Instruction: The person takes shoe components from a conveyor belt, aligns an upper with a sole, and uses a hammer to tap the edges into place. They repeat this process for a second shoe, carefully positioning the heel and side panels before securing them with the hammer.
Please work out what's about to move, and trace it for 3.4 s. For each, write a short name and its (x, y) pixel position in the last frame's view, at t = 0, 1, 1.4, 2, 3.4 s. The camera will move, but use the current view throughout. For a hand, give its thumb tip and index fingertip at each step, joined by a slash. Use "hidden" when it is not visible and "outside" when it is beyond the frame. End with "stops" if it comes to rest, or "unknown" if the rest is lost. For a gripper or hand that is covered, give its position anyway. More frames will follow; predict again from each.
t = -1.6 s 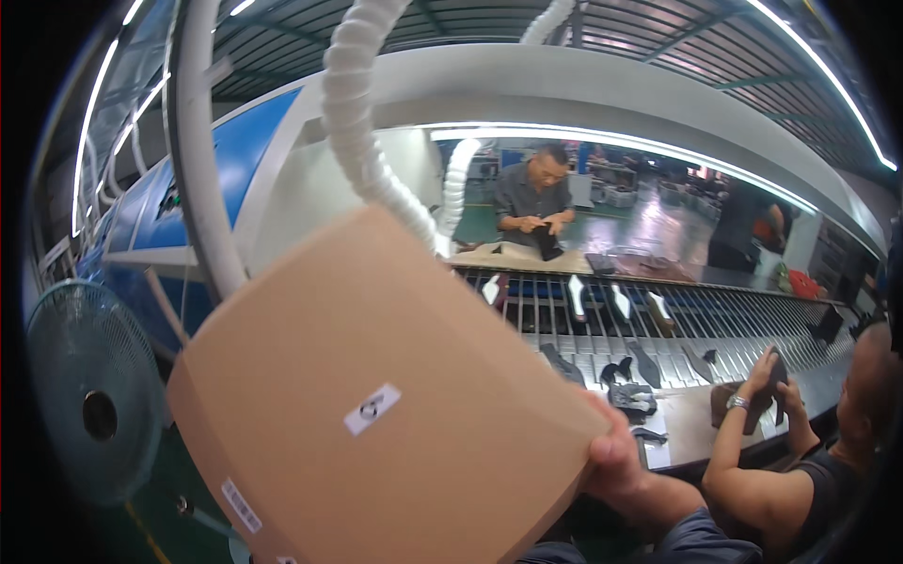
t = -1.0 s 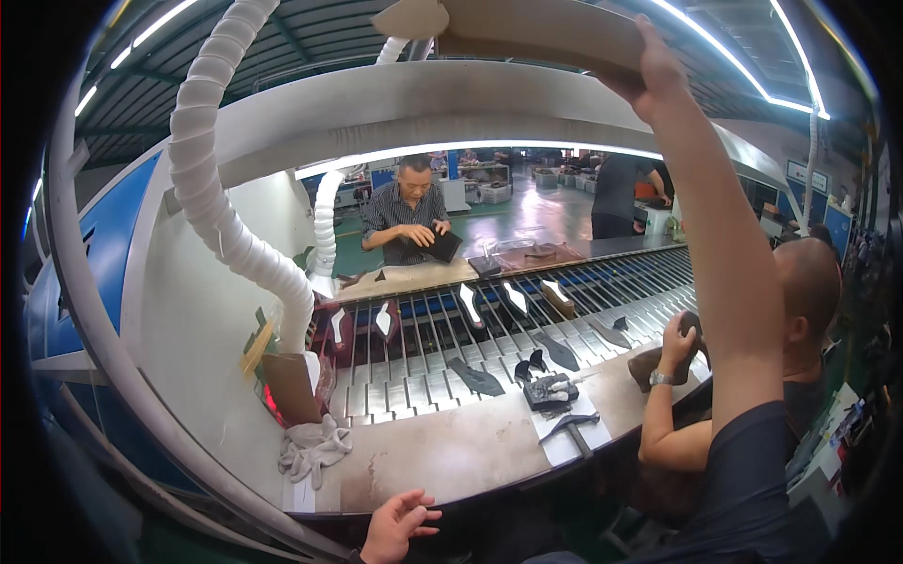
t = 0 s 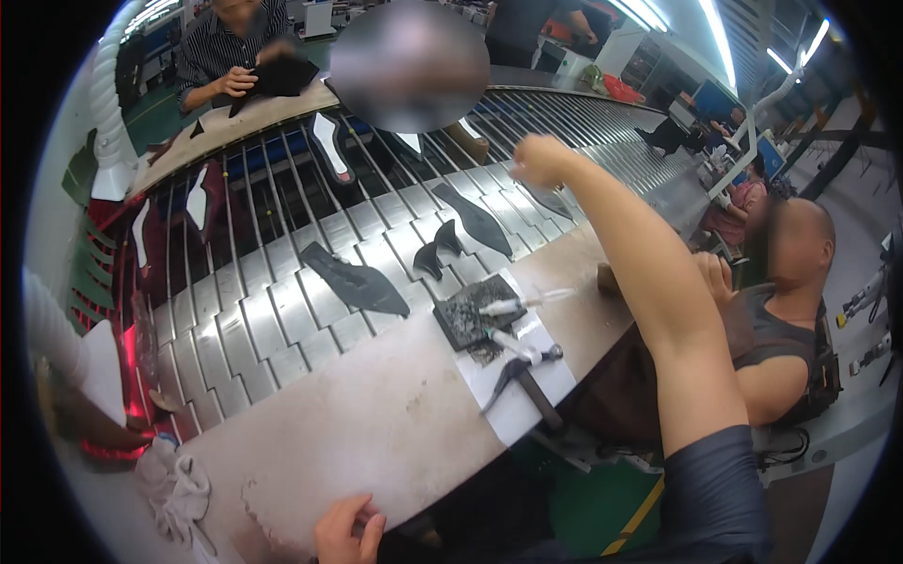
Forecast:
dark brown pointed sole: (549, 199) (519, 149) (324, 406) (377, 513) (377, 513)
brown suede ankle boot upper: (468, 140) (468, 140) (468, 140) (461, 131) (242, 538)
left hand: (377, 516)/(367, 495) (354, 443)/(345, 425) (292, 408)/(331, 376) (272, 504)/(241, 487) (189, 540)/(164, 506)
right hand: (511, 165)/(522, 163) (515, 162)/(521, 167) (340, 415)/(331, 399) (478, 161)/(495, 146) (307, 545)/(289, 508)

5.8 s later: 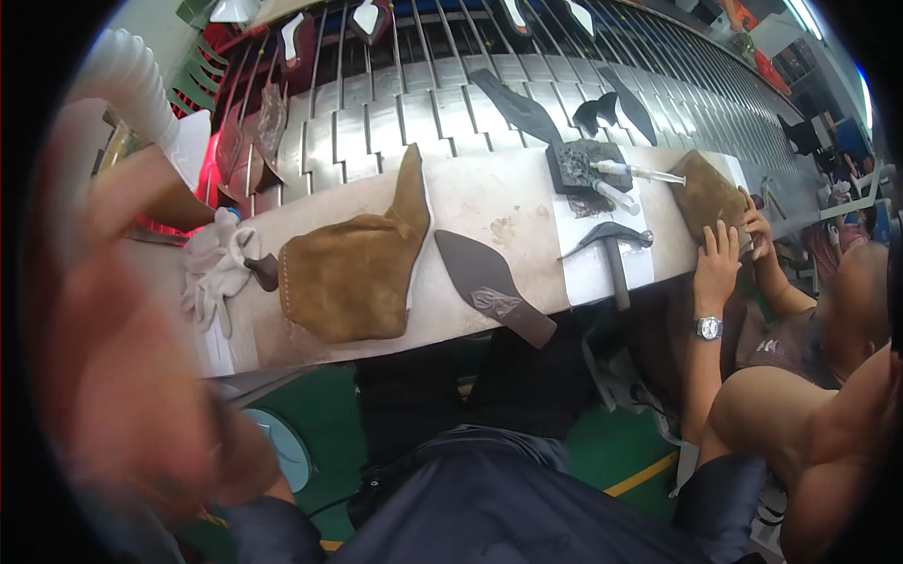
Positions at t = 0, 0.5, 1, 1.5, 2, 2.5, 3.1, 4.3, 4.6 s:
dark brown pointed sole: (492, 288) (492, 288) (492, 288) (477, 275) (469, 358) (419, 362) (404, 359) (453, 283) (453, 282)
brown suede ankle boot upper: (360, 265) (360, 265) (360, 265) (395, 230) (378, 311) (368, 331) (388, 275) (424, 283) (420, 304)
right hand: (709, 257)/(712, 248) (711, 260)/(716, 249) (677, 315)/(720, 215) (478, 290)/(501, 251) (467, 372)/(442, 351) (416, 382)/(401, 366) (420, 405)/(419, 408) (478, 285)/(456, 295) (483, 276)/(462, 282)

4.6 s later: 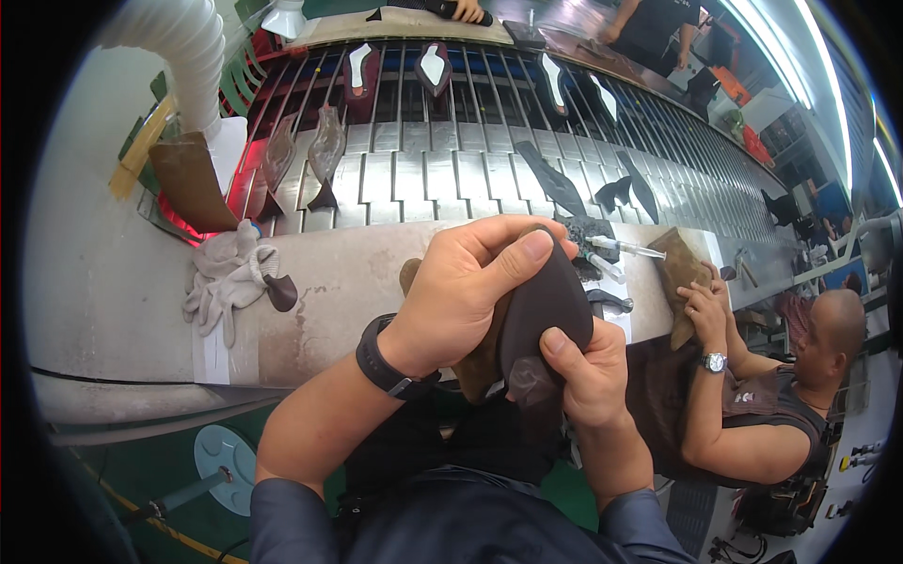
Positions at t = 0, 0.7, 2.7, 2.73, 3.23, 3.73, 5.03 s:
dark brown pointed sole: (542, 324) (538, 296) (340, 402) (341, 402) (375, 370) (378, 368) (393, 370)
brown suede ankle boot upper: (483, 345) (479, 329) (376, 347) (377, 347) (398, 297) (396, 300) (400, 288)
left hand: (531, 210)/(562, 229) (530, 236)/(542, 191) (331, 365)/(298, 333) (334, 366)/(297, 333) (355, 373)/(336, 344) (370, 370)/(360, 340) (385, 371)/(387, 348)
right hand: (550, 323)/(522, 328) (551, 281)/(529, 287) (357, 412)/(379, 424) (358, 412)/(380, 424) (396, 377)/(414, 372) (393, 369)/(405, 359) (409, 370)/(416, 357)

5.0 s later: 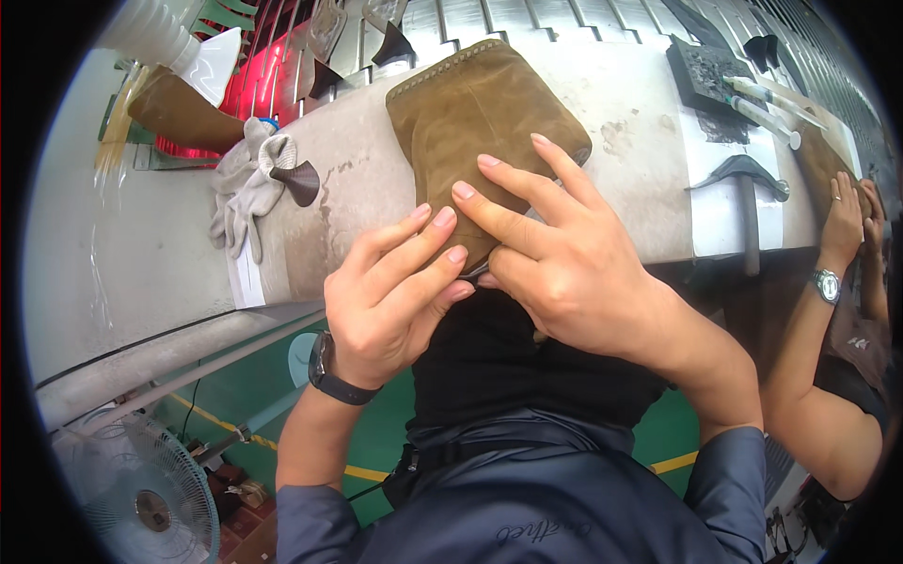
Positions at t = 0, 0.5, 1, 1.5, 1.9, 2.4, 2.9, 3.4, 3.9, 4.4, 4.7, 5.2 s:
dark brown pointed sole: (477, 272) (493, 261) (475, 257) (517, 238) (505, 233) (515, 232) (505, 222) (476, 232) (495, 227) (494, 237) (483, 242) (471, 249)
brown suede ankle boot upper: (477, 148) (465, 152) (414, 161) (433, 133) (420, 137) (431, 127) (424, 122) (417, 154) (425, 196) (425, 202) (421, 202) (408, 206)
left hand: (460, 279)/(458, 245) (466, 283)/(413, 198) (458, 286)/(414, 274) (503, 290)/(440, 270) (492, 257)/(435, 260) (500, 221)/(446, 236) (484, 196)/(432, 230) (397, 69)/(358, 77) (462, 277)/(373, 197) (461, 288)/(377, 212) (465, 287)/(377, 218) (470, 288)/(379, 218)
right hand: (496, 277)/(508, 256) (567, 239)/(600, 160) (502, 262)/(515, 226) (519, 251)/(550, 238) (512, 240)/(533, 219) (515, 206)/(552, 191) (505, 175)/(541, 167) (477, 153)/(518, 150) (517, 230)/(519, 146) (511, 237)/(508, 165) (504, 217)/(504, 164) (483, 230)/(492, 163)

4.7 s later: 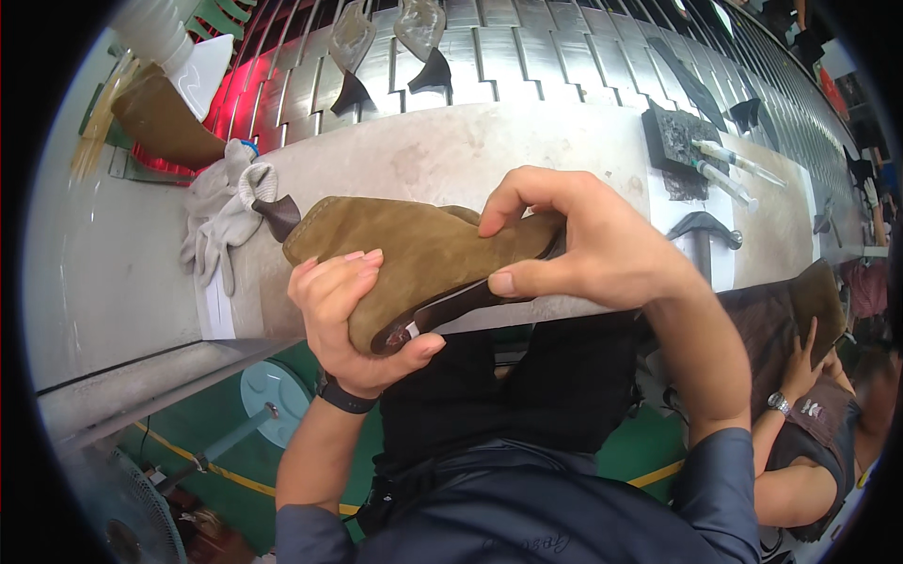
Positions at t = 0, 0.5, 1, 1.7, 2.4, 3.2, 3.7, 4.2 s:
dark brown pointed sole: (473, 299) (460, 304) (446, 307) (484, 310) (548, 266) (539, 278) (528, 289) (531, 289)
brown suede ankle boot upper: (416, 258) (401, 259) (400, 257) (429, 247) (476, 278) (450, 269) stops
cobbler's hammer: (701, 235) (701, 235) (701, 235) (701, 235) (650, 356) (573, 310) (569, 315) (568, 304)
left hand: (450, 337)/(371, 269) (455, 339)/(375, 271) (456, 330)/(377, 267) (486, 332)/(416, 288) (538, 218)/(523, 207) (531, 222)/(520, 206) (540, 222)/(521, 208) (541, 221)/(521, 209)
right hand: (496, 279)/(496, 226) (474, 288)/(480, 220) (477, 301)/(481, 225) (488, 296)/(490, 221) (616, 327)/(635, 295) (552, 279)/(578, 260) (559, 286)/(567, 260) (562, 275)/(583, 244)

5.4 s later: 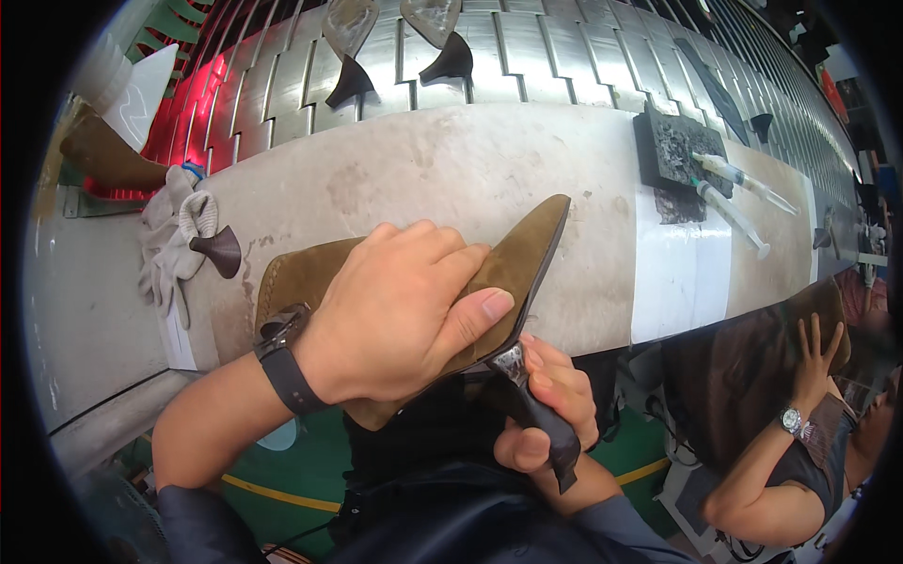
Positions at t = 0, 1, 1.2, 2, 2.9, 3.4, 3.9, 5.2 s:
dark brown pointed sole: (519, 321) (505, 332) (506, 316) (522, 293) (530, 293) (509, 267) (484, 354) (493, 357)
brown suede ankle boot upper: (416, 310) (398, 310) (403, 321) (408, 309) (425, 293) (412, 300) (400, 296) (392, 286)
cobbler's hammer: (536, 412) (454, 501) (532, 481) (598, 406) (684, 204) (653, 209) (594, 439) (546, 518)
left hand: (486, 299)/(484, 250) (496, 272)/(485, 252) (487, 289)/(477, 254) (482, 355)/(499, 213) (492, 352)/(503, 227) (483, 332)/(484, 207) (488, 384)/(452, 332) (453, 357)/(462, 347)
right hand: (522, 440)/(533, 371) (412, 461)/(420, 424) (489, 443)/(499, 395) (528, 402)/(538, 350) (614, 203)/(597, 188) (596, 166)/(576, 167) (573, 387)/(547, 352) (506, 501)/(510, 472)

